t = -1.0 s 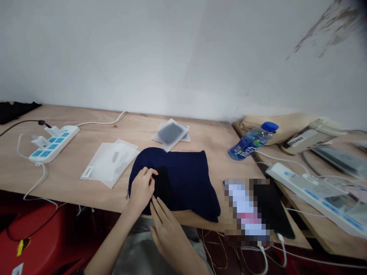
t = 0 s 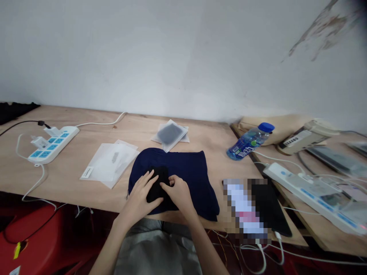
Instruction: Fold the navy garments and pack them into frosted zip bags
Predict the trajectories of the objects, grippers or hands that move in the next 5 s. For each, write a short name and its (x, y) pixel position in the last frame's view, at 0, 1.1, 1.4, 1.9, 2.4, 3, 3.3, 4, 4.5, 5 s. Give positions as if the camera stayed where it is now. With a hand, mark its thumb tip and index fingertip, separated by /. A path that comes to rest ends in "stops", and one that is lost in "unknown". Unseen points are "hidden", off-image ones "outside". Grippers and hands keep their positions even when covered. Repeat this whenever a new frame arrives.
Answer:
black folded garment: (160, 188) (158, 183) (162, 182) (172, 184) (174, 193) (176, 185) (172, 186) (170, 174) (167, 169) (166, 166)
frosted zip bag: (104, 162) (103, 161) (104, 161) (154, 154) (168, 162) (166, 162) (166, 162) (166, 163) stops
left hand: (158, 195)/(159, 175) (112, 170)/(112, 172) (105, 168)/(103, 168) (136, 167)/(140, 160) (153, 180)/(162, 168) (156, 186)/(167, 171) (156, 185)/(166, 169) (157, 183)/(168, 169) (155, 180)/(161, 169) (156, 183)/(167, 169)
right hand: (163, 182)/(167, 180) (165, 180)/(167, 179) (168, 177)/(167, 175) (179, 182)/(180, 179) (176, 184)/(174, 176) (183, 172)/(181, 170) (180, 173)/(181, 171) (172, 186)/(162, 175) (166, 181)/(158, 170) (164, 186)/(154, 169)

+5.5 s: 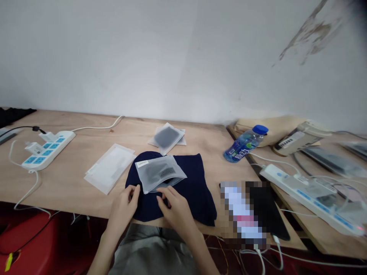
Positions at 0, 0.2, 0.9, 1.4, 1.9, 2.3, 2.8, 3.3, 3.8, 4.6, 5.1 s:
black folded garment: (161, 171) (161, 170) (162, 171) (161, 177) (159, 178) (161, 175) (164, 178) (167, 179) (164, 166) (188, 139) (188, 139)
frosted zip bag: (160, 173) (160, 172) (161, 172) (161, 177) (160, 177) (159, 175) (160, 178) (164, 179) (164, 167) (188, 137) (188, 137)
navy garment: (179, 189) (179, 189) (179, 189) (179, 189) (179, 189) (179, 189) (179, 189) (179, 189) (179, 189) (167, 184) (167, 187)
left hand: (139, 187)/(140, 191) (144, 188)/(143, 196) (146, 191)/(145, 198) (139, 189)/(137, 197) (139, 177)/(139, 174) (161, 177)/(163, 165) (159, 178)/(161, 165) (158, 178)/(158, 165) (144, 174)/(142, 163) (144, 155)/(147, 151) (135, 164)/(135, 162)
right hand: (161, 196)/(155, 191) (149, 196)/(146, 197) (153, 195)/(153, 201) (187, 184)/(187, 189) (178, 182)/(173, 174) (165, 177)/(161, 165) (174, 173)/(172, 166) (176, 168)/(180, 173) (186, 154)/(185, 157) (195, 158)/(189, 156) (208, 164)/(203, 162)

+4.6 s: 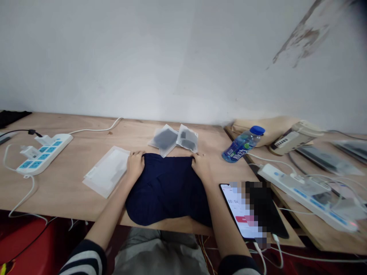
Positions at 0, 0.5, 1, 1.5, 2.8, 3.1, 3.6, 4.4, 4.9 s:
navy garment: (169, 186) (170, 191) (171, 203) (174, 202) (147, 199) (148, 201) (180, 198) (167, 194) (170, 192)
left hand: (143, 157)/(147, 153) (135, 166)/(135, 164) (124, 220)/(129, 209) (171, 201)/(170, 178) (126, 200)/(121, 185) (144, 209)/(148, 190) (174, 202)/(179, 192) (160, 176)/(160, 179) (172, 175)/(173, 177)
right hand: (194, 159)/(189, 157) (207, 166)/(203, 163) (220, 225)/(214, 219) (189, 188)/(182, 181) (162, 191)/(166, 195) (160, 193)/(164, 196) (191, 189)/(195, 183) (170, 210)/(163, 197) (162, 232)/(157, 209)

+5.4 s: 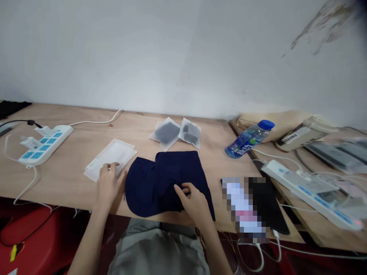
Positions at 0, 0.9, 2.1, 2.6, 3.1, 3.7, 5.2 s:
navy garment: (171, 189) (177, 194) (178, 186) (176, 179) (175, 171) (167, 170) (168, 168)
frosted zip bag: (111, 159) (149, 149) (168, 161) (168, 161) (168, 164) (167, 167) (165, 166)
left hand: (124, 169)/(120, 164) (141, 158)/(146, 151) (161, 186)/(174, 166) (162, 187)/(174, 165) (163, 186)/(176, 167) (154, 183)/(152, 167) (164, 175)/(170, 172)
right hand: (177, 185)/(181, 187) (178, 181)/(183, 186) (183, 174)/(180, 169) (181, 175)/(180, 171) (177, 187)/(167, 173) (184, 186)/(175, 177) (193, 175)/(185, 175)

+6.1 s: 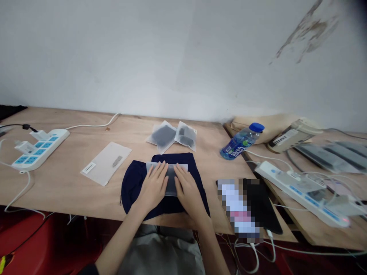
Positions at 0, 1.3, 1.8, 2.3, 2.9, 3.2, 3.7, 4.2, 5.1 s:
navy garment: (170, 180) (168, 177) (158, 144) (144, 135) stops
frosted zip bag: (169, 178) (168, 177) (158, 144) (145, 134) (142, 136) stops
navy garment: (169, 205) (169, 205) (169, 205) (169, 205) (169, 205) (164, 189) (166, 195) (170, 182) (169, 180)
left hand: (165, 179)/(169, 165) (144, 179)/(145, 168) (143, 179)/(145, 169) (144, 178)/(145, 169) (132, 217)/(136, 208) (125, 216)/(130, 212) (125, 218)/(127, 218) (139, 161)/(139, 162) (156, 178)/(150, 163)
right hand: (179, 179)/(174, 166) (190, 169)/(189, 174) (173, 134)/(172, 138) (164, 128)/(161, 128) (199, 213)/(196, 203) (201, 217)/(198, 212) (210, 213)/(205, 208) (201, 164)/(202, 167) (187, 175)/(187, 165)

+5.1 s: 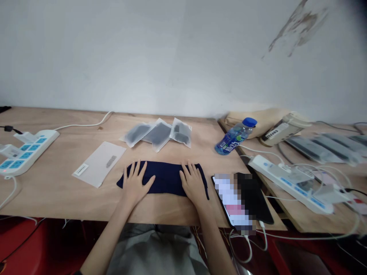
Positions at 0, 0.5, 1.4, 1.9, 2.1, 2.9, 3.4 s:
navy garment: (165, 178) (165, 176) (150, 172) (159, 176) (165, 174) (160, 175) (156, 177)
left hand: (151, 176)/(146, 161) (138, 173)/(137, 164) (115, 167)/(123, 164) (143, 175)/(144, 169) (152, 181)/(153, 176) (154, 165)/(156, 166) (111, 168)/(107, 164)
right hand: (182, 172)/(183, 162) (196, 171)/(202, 170) (136, 175)/(133, 171) (169, 173)/(173, 171) (177, 171)/(177, 165) (148, 204)/(143, 186) (162, 179)/(168, 176)

